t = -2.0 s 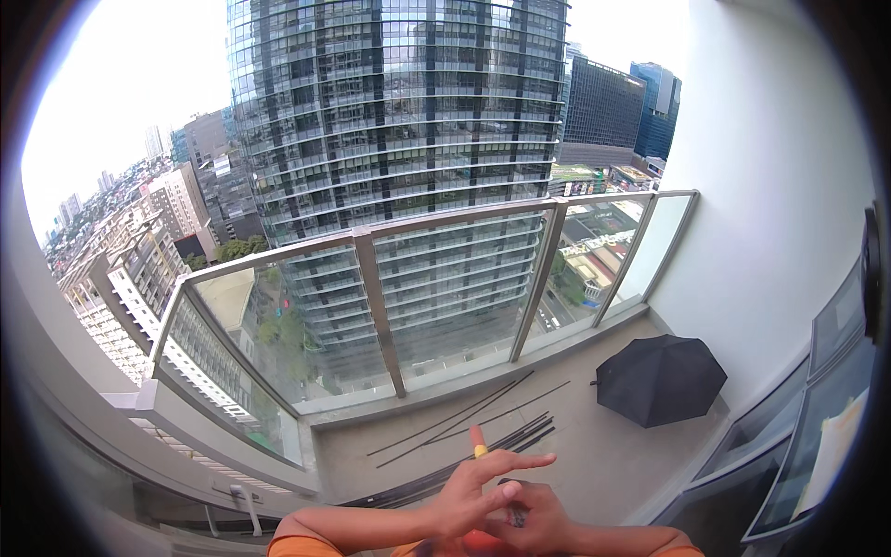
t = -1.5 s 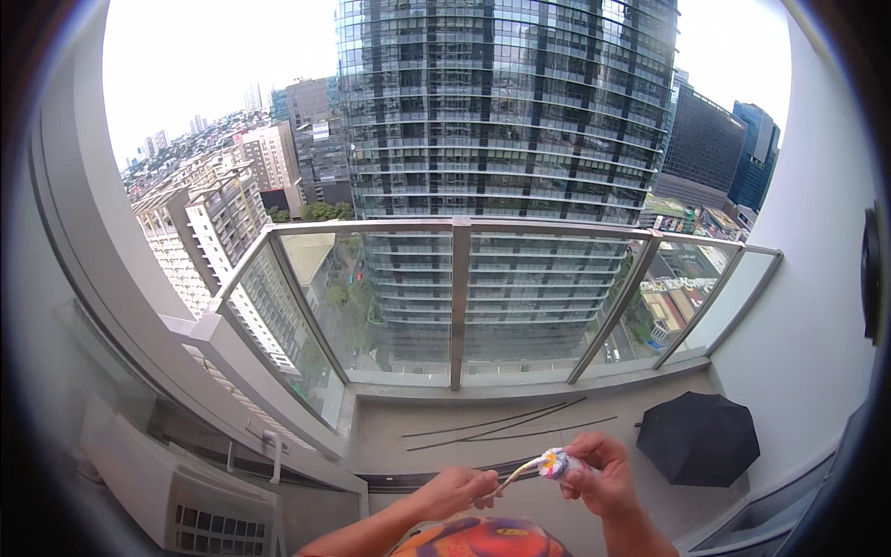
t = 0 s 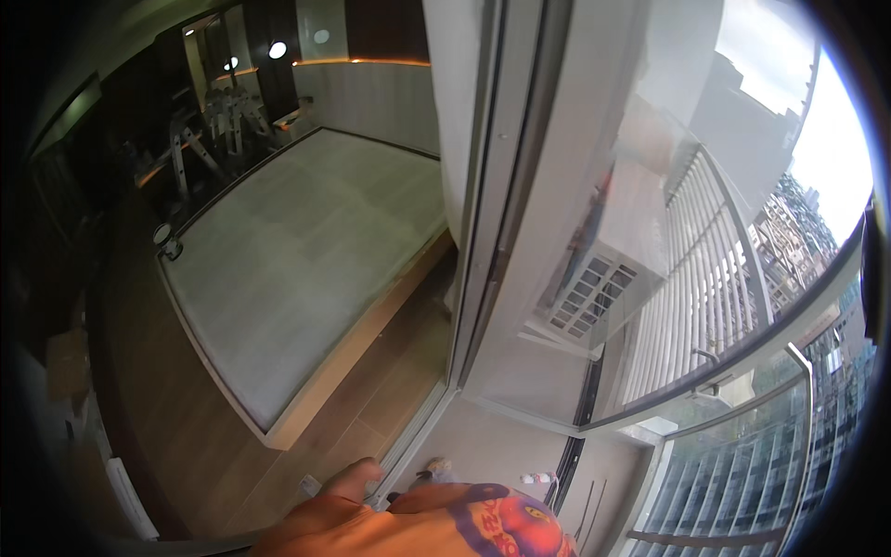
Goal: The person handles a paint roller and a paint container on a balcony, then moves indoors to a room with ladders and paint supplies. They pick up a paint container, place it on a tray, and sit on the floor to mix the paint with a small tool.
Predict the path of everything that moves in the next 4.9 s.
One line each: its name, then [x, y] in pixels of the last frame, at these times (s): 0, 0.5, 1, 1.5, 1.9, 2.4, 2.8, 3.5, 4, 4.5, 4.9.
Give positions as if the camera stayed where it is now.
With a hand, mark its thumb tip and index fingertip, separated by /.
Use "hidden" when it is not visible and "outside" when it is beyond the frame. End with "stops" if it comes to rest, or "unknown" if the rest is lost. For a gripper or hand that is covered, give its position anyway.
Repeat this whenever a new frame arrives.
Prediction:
small paint roller with yellow and red handle: [553, 490] [463, 384] [390, 310] [420, 299] [417, 301] [392, 343] [335, 276] [284, 356] [236, 368] [251, 343] [192, 291]
left hand: [385, 478]/[380, 476] [406, 469]/[393, 478] [384, 437]/[382, 446] [343, 428]/[342, 433] [257, 292]/[259, 305] [166, 193]/[179, 201] [139, 209]/[147, 205] [43, 387]/[42, 370] unknown
right hand: [540, 540]/[545, 546] [491, 423]/[497, 423] [417, 335]/[423, 335] [434, 314]/[440, 325] [429, 328]/[431, 334] [430, 355]/[429, 353] [357, 296]/[361, 294] [303, 356]/[313, 356] [261, 378]/[268, 375] [264, 358]/[268, 358] [194, 304]/[205, 315]

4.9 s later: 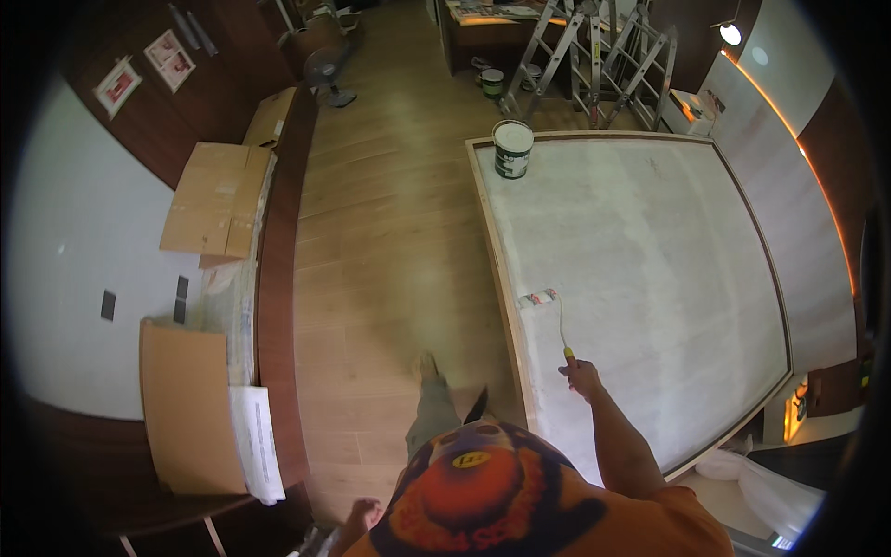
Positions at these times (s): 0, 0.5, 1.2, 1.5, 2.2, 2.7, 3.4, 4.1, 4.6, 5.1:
small paint roller with yellow and red handle: [561, 323] [541, 276] [572, 225] [562, 214] [535, 214] [536, 216] [534, 230] [569, 190] [610, 116] [599, 95]
round white bucket lid: [514, 136] [514, 136] [514, 136] [514, 136] [510, 154] [510, 149] [522, 134] [540, 110] [549, 91] [535, 84]
left hand: [372, 476]/[374, 480] [333, 279]/[332, 285] [441, 158]/[441, 161] [483, 134]/[483, 137] [505, 153]/[502, 149] [498, 152]/[495, 144] [507, 142]/[505, 132] [507, 110]/[516, 109] [520, 64]/[526, 55] [506, 39]/[511, 39]
right hand: [564, 359]/[562, 376] [540, 315]/[548, 321] [564, 237]/[561, 247] [548, 226]/[543, 234] [498, 212]/[504, 219] [504, 214]/[511, 219] [499, 229]/[507, 234] [536, 185]/[534, 187] [567, 114]/[565, 117] [552, 96]/[553, 102]

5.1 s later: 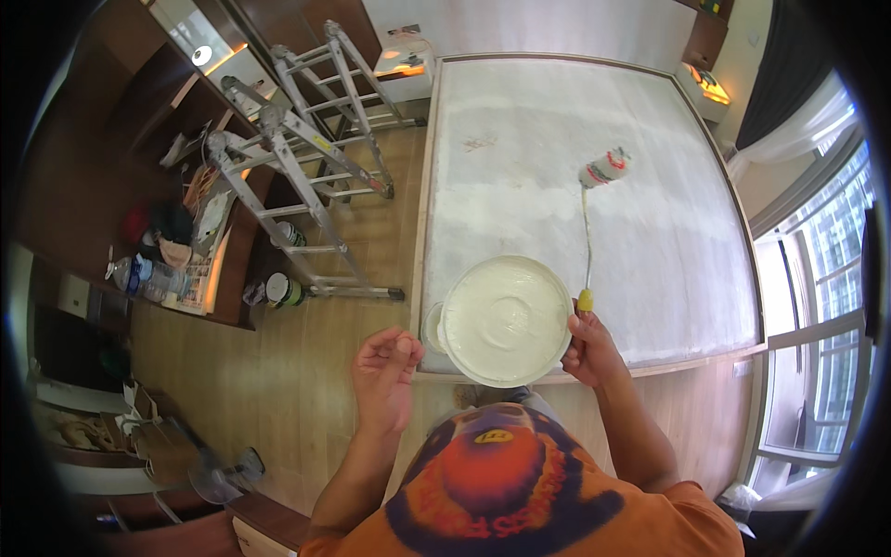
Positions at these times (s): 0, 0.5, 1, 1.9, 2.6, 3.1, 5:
small paint roller with yellow and red handle: [588, 234] [543, 294] [470, 301] [528, 312] [511, 313] [481, 325] hidden
round white bucket lid: [507, 322] [478, 357] [440, 376] [378, 475] [376, 468] [375, 483] [189, 315]
left hand: [401, 346]/[396, 330] [341, 355]/[352, 362] [376, 393]/[397, 371] [362, 496]/[366, 489] [354, 501]/[359, 497] [355, 515]/[360, 512] [184, 341]/[195, 333]
right hand: [573, 315]/[558, 309] [544, 361]/[534, 350] [515, 363]/[497, 364] [540, 351]/[539, 354] [522, 360]/[525, 360] [523, 360]/[520, 350] [248, 255]/[253, 256]

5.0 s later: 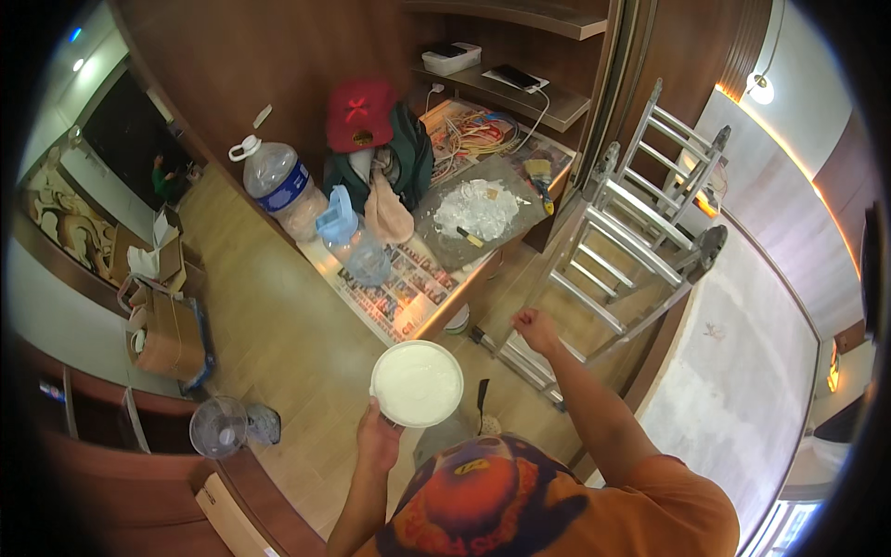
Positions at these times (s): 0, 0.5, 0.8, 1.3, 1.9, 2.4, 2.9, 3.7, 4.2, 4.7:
round white bucket lid: [416, 383] [432, 295] [434, 294] [429, 300] [402, 320] [389, 312] [402, 323] [673, 422] [665, 420] hidden
gray mixing board with white putty: [477, 212] [477, 212] [477, 212] [477, 212] [485, 225] [474, 276] [511, 348] [664, 497] [689, 463] [674, 429]
small dark-handled putty knife: [468, 235] [472, 241] [468, 242] [528, 252] [536, 251] [530, 295] [554, 396] [647, 545] [669, 503] [662, 460]
left hand: [371, 399]/[387, 386] [389, 296]/[405, 295] [395, 299]/[408, 299] [389, 301]/[404, 301] [365, 330]/[380, 324] [345, 310]/[369, 302] [355, 301]/[391, 299] [674, 395]/[676, 400] [676, 386]/[667, 396] unknown
right hand: [514, 323]/[516, 324] [476, 256]/[479, 240] [479, 257]/[478, 243] [514, 253]/[518, 259] [520, 252]/[523, 249] [514, 297]/[515, 291] [540, 385]/[544, 378] [643, 530]/[644, 526] [665, 492]/[662, 493] [658, 452]/[657, 454]

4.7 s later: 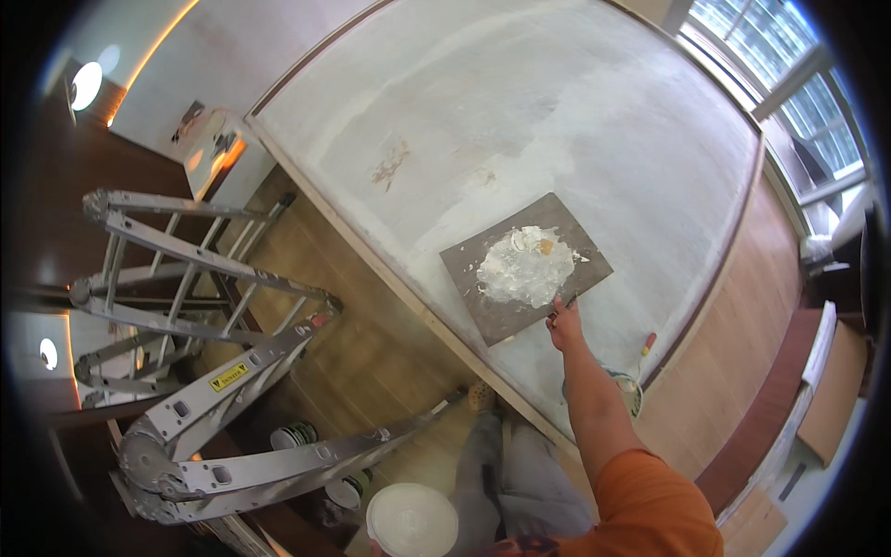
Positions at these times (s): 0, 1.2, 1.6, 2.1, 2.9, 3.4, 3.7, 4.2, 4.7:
small paint roller with yellow and red handle: [643, 356] [639, 360] [650, 326] [659, 283] [660, 275] [660, 275] [660, 277] [698, 255] [767, 225]
green and white paint bucket: [618, 393] [601, 396] [618, 342] [630, 299] [640, 296] [640, 296] [640, 297] [697, 293] [772, 254]
round white bucket lid: hidden [403, 507] [407, 516] [438, 511] [593, 462] [698, 495] [708, 515] [764, 447] [821, 301]
gray mixing board with white putty: [526, 267] [509, 259] stops
small dark-handled putty knife: [569, 302] [588, 435] [617, 381] [622, 344] hidden hidden hidden hidden hidden
right hand: [555, 296]/[560, 289] [611, 416]/[604, 405] [632, 361]/[626, 350] [631, 326]/[627, 317] [624, 462]/[609, 452] [710, 505]/[704, 503] [724, 514]/[718, 514] [770, 459]/[760, 464] [829, 307]/[823, 309]

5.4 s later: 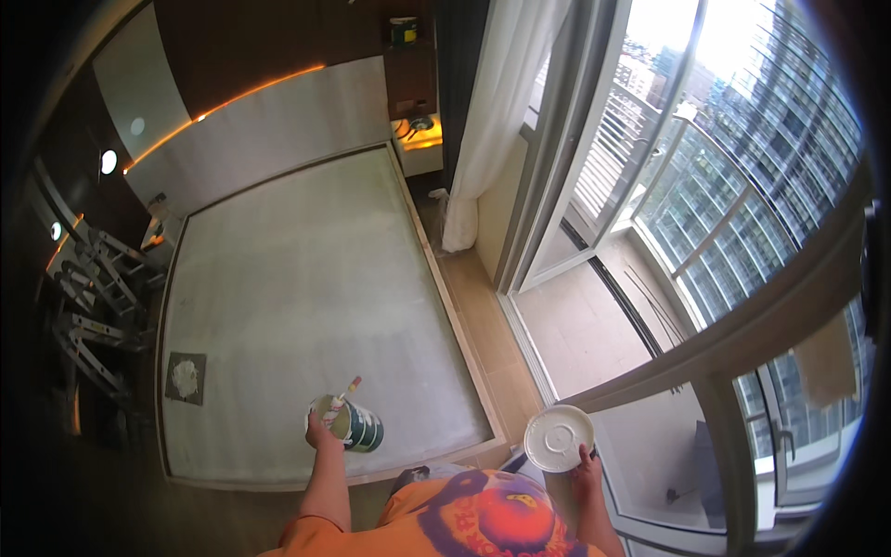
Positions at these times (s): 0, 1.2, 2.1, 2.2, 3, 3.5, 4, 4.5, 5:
small paint roller with yellow and red handle: [344, 395] [392, 230] [375, 161] [376, 158] [377, 157] [345, 169] [335, 172] [341, 163] hidden
green and white paint bucket: [349, 425] [405, 247] [379, 174] [378, 172] [369, 171] [366, 166] [366, 166] [366, 166] hidden
round white bucket lid: [558, 439] [490, 207] [428, 148] [426, 151] [433, 193] [452, 227] [467, 247] [462, 245] [414, 217]
small dark-handled putty knife: [593, 451] [521, 204] [449, 150] [446, 153] hidden hidden hidden hidden [418, 241]
left hand: [311, 411]/[320, 411] [363, 233]/[374, 244] [355, 154]/[364, 165] [356, 155]/[362, 167] [362, 146]/[361, 151] [361, 169]/[361, 171] [338, 174]/[334, 174] [347, 157]/[344, 157] [405, 181]/[418, 194]
right hand: [582, 444]/[577, 448] [506, 206]/[511, 217] [436, 149]/[439, 152] [434, 151]/[437, 155] [440, 196]/[444, 197] [457, 224]/[463, 228] [463, 248]/[472, 255] [461, 248]/[468, 253] [421, 232]/[422, 232]

